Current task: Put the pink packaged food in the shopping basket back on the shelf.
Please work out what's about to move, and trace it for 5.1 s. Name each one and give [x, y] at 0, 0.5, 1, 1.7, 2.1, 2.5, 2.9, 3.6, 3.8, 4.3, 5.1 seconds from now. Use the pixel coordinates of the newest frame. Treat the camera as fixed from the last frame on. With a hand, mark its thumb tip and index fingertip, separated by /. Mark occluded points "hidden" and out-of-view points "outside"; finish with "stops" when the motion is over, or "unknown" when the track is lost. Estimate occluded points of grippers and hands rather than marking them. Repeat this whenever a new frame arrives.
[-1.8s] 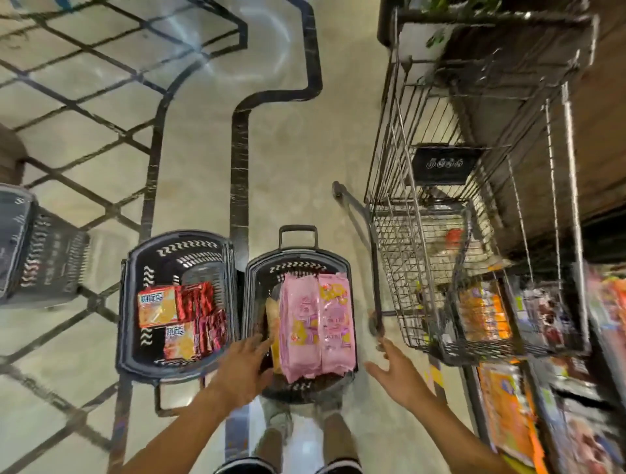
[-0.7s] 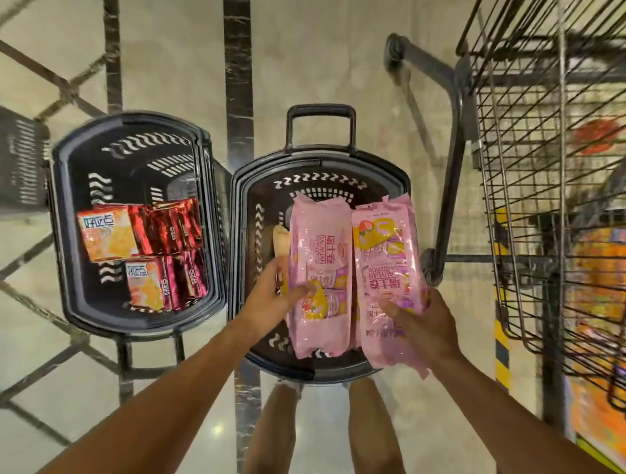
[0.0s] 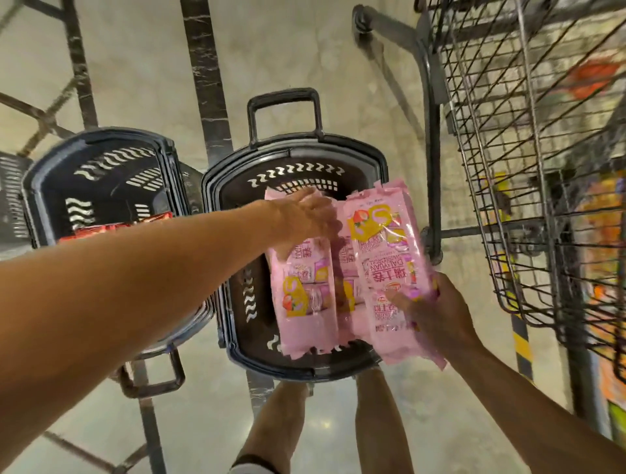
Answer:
pink Swiss roll package: [303, 276] [299, 283] [174, 307] hidden hidden hidden hidden hidden hidden hidden hidden
pink Swiss roll package: [391, 274] [383, 278] [412, 412] hidden hidden hidden hidden hidden hidden hidden hidden
left hand: [288, 262]/[341, 228] [272, 275]/[315, 228] [144, 333]/[163, 250] unknown
right hand: [389, 295]/[402, 278] [381, 300]/[396, 282] outside/[493, 387] unknown

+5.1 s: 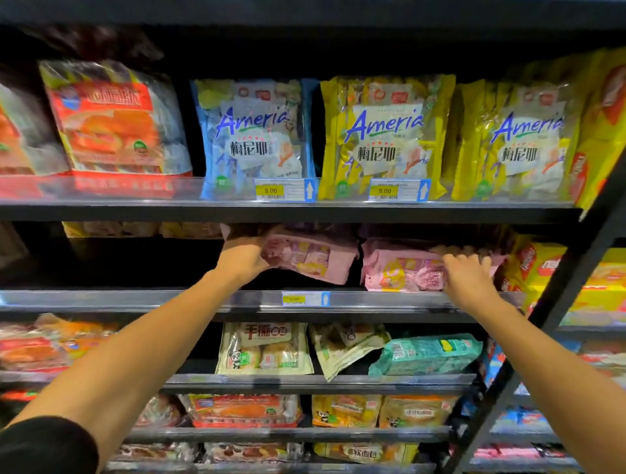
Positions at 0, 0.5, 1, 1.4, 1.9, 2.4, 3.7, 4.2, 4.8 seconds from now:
pink Swiss roll package: [296, 253] [303, 263] [304, 263] [305, 265] [308, 251] [312, 237] [323, 246] [323, 246] hidden
pink Swiss roll package: [428, 267] [429, 267] [438, 267] [436, 269] [423, 252] [417, 236] [448, 246] hidden hidden
left hand: [281, 263]/[256, 266] [274, 268]/[273, 260] [316, 295]/[311, 271] [339, 290]/[330, 275] [339, 265]/[310, 273] [332, 258]/[327, 238] [243, 435]/[227, 375] unknown
right hand: [455, 279]/[450, 264] [432, 276]/[449, 268] [440, 298]/[435, 281] [431, 290]/[420, 286] [409, 262]/[418, 264] [403, 257]/[401, 242] [343, 405]/[318, 351] outside unknown

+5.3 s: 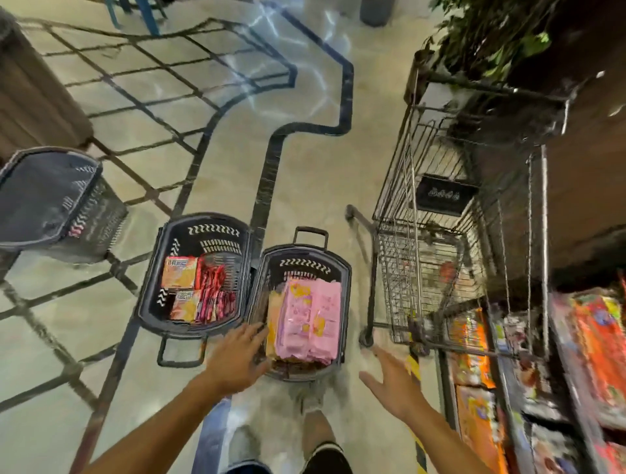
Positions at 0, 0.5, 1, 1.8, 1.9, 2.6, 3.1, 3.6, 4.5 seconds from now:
pink Swiss roll package: [295, 319] [295, 319] [298, 314] [294, 317] [295, 316] [287, 306] [311, 287] outside hidden
pink Swiss roll package: [326, 320] [326, 320] [327, 315] [322, 319] [323, 318] [328, 311] [374, 340] outside hidden
left hand: [273, 359]/[266, 330] [292, 323]/[284, 310] [297, 324]/[285, 309] [297, 327]/[288, 314] [297, 326]/[288, 313] [286, 308]/[280, 296] [298, 299]/[303, 272] outside/[453, 463] unknown
right hand: [356, 364]/[373, 342] [337, 333]/[342, 320] [319, 325]/[331, 311] [316, 328]/[333, 321] [317, 325]/[334, 319] [323, 317]/[339, 309] [367, 357]/[396, 344] outside unknown

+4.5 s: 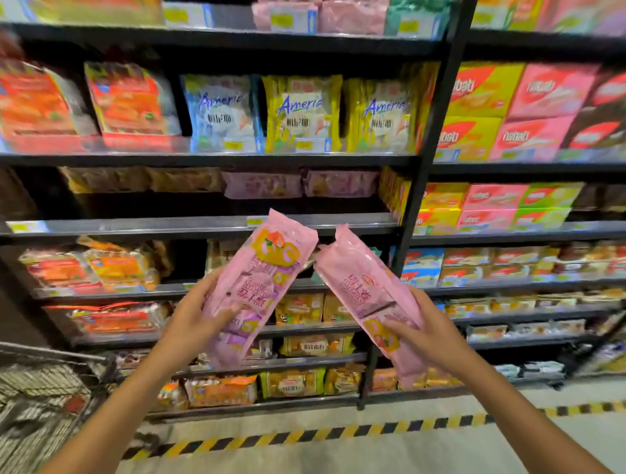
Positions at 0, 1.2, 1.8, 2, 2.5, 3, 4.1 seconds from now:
pink Swiss roll package: [256, 286] [235, 220] [238, 220] [244, 216] [248, 191] [257, 203] [262, 192]
pink Swiss roll package: [374, 301] [318, 192] [329, 205] [332, 206] [345, 203] [342, 200] [343, 190]
left hand: [240, 309]/[233, 271] [222, 232]/[220, 205] [226, 231]/[221, 202] [232, 226]/[231, 199] [233, 198]/[246, 177] [249, 204]/[247, 194] [283, 207]/[265, 216]
right hand: [384, 324]/[392, 289] [343, 202]/[338, 181] [342, 205]/[348, 197] [349, 203]/[352, 197] [345, 211]/[345, 197] [335, 212]/[335, 197] [335, 201]/[345, 198]

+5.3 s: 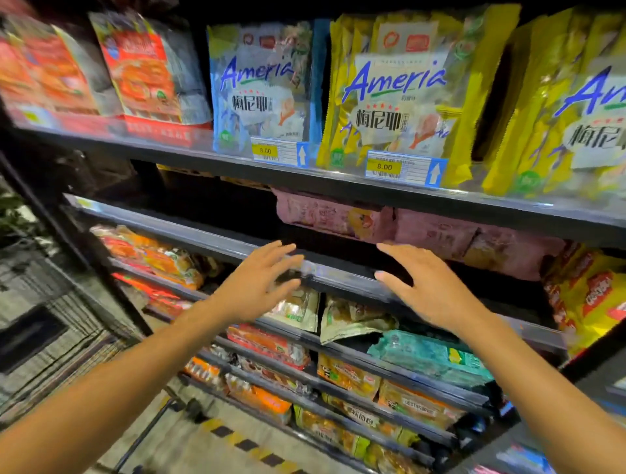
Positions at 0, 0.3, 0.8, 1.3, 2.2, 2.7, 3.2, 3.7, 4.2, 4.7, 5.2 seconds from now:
left hand: [298, 281]/[301, 256] [172, 371]/[176, 334] outside outside outside outside outside outside outside outside outside
right hand: [379, 274]/[378, 245] [243, 330]/[240, 303] outside outside outside outside outside outside outside outside outside

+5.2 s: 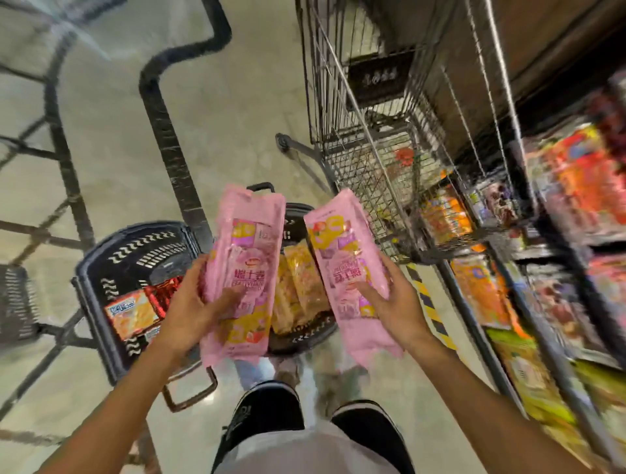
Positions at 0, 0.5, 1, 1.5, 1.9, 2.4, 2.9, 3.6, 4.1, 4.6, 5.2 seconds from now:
pink Swiss roll package: [245, 277] [461, 375] outside outside outside outside outside hidden outside outside outside
pink Swiss roll package: [350, 276] [577, 407] outside outside outside outside hidden outside outside outside outside
left hand: [244, 289]/[223, 256] [454, 405]/[450, 324] outside outside outside outside unknown
right hand: [357, 283]/[370, 254] [624, 460]/outside outside unknown

